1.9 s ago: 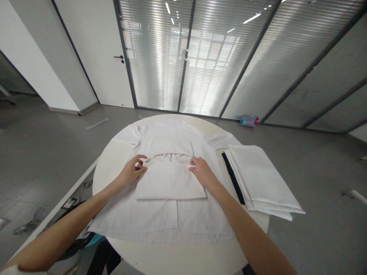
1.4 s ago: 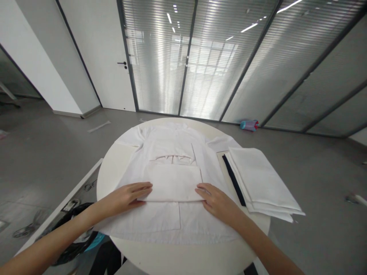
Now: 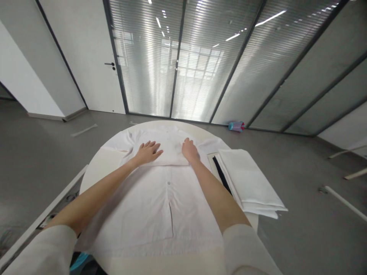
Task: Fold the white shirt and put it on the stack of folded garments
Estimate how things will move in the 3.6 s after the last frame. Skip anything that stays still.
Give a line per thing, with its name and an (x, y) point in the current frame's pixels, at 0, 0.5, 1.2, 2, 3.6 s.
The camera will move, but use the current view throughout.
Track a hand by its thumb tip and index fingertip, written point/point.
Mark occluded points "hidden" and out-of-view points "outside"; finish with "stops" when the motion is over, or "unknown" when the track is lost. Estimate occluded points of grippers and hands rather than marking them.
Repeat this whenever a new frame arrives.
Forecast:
folded white shirt: (167, 151) (164, 154) (164, 156) (169, 150) (169, 169)
left hand: (161, 152)/(160, 145) (159, 154)/(158, 145) (152, 149)/(151, 147) (148, 152)/(154, 148) (162, 131)/(162, 128)
right hand: (183, 143)/(183, 142) (165, 152)/(170, 145) (176, 148)/(176, 148) (186, 150)/(183, 148) (179, 139)/(183, 134)

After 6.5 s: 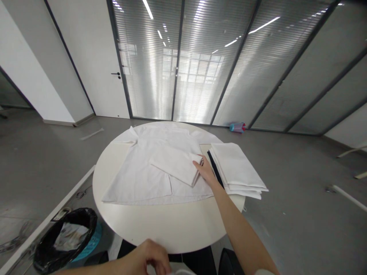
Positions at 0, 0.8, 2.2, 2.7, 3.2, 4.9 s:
folded white shirt: (177, 165) (177, 165) (237, 160) (233, 159) stops
right hand: (194, 162)/(196, 156) (194, 162)/(196, 157) (255, 174)/(261, 172) (232, 154)/(236, 147) (230, 158)/(234, 151) (176, 157)/(175, 151)

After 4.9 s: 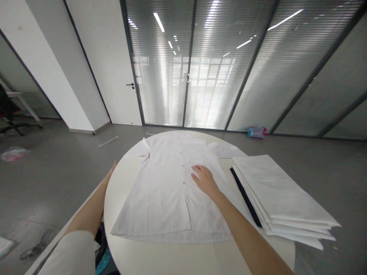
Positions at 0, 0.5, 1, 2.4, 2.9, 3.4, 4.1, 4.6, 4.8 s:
right hand: (193, 174)/(191, 167) (193, 174)/(191, 169) (195, 172)/(193, 167) (134, 118)/(130, 104) (198, 152)/(201, 149) (191, 151)/(195, 147) (213, 144)/(222, 144) (214, 147)/(224, 151) (214, 149)/(223, 155)

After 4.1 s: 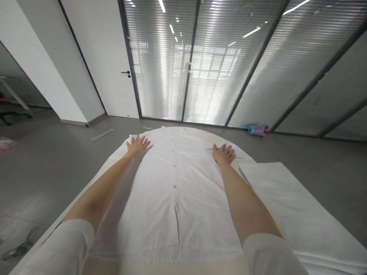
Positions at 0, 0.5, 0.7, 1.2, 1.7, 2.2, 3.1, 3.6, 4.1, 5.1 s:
left hand: (149, 142)/(143, 137) (126, 147)/(118, 154) unknown
right hand: (215, 145)/(225, 145) (215, 148)/(226, 153) (215, 150)/(225, 157) (191, 147)/(196, 144) (195, 147)/(204, 143) (191, 149)/(193, 147) (183, 256)/(184, 256) (192, 241)/(194, 243) (181, 268)/(173, 247) outside/(165, 254)

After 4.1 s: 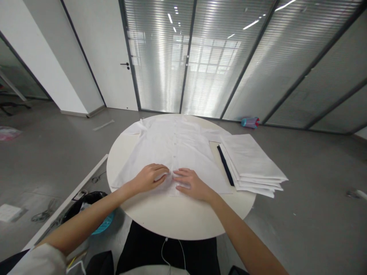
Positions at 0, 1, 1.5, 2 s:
left hand: (165, 177)/(169, 174) (150, 119)/(148, 122) unknown
right hand: (176, 188)/(172, 180) (172, 212)/(167, 182) (173, 210)/(166, 183) (176, 186)/(172, 174)

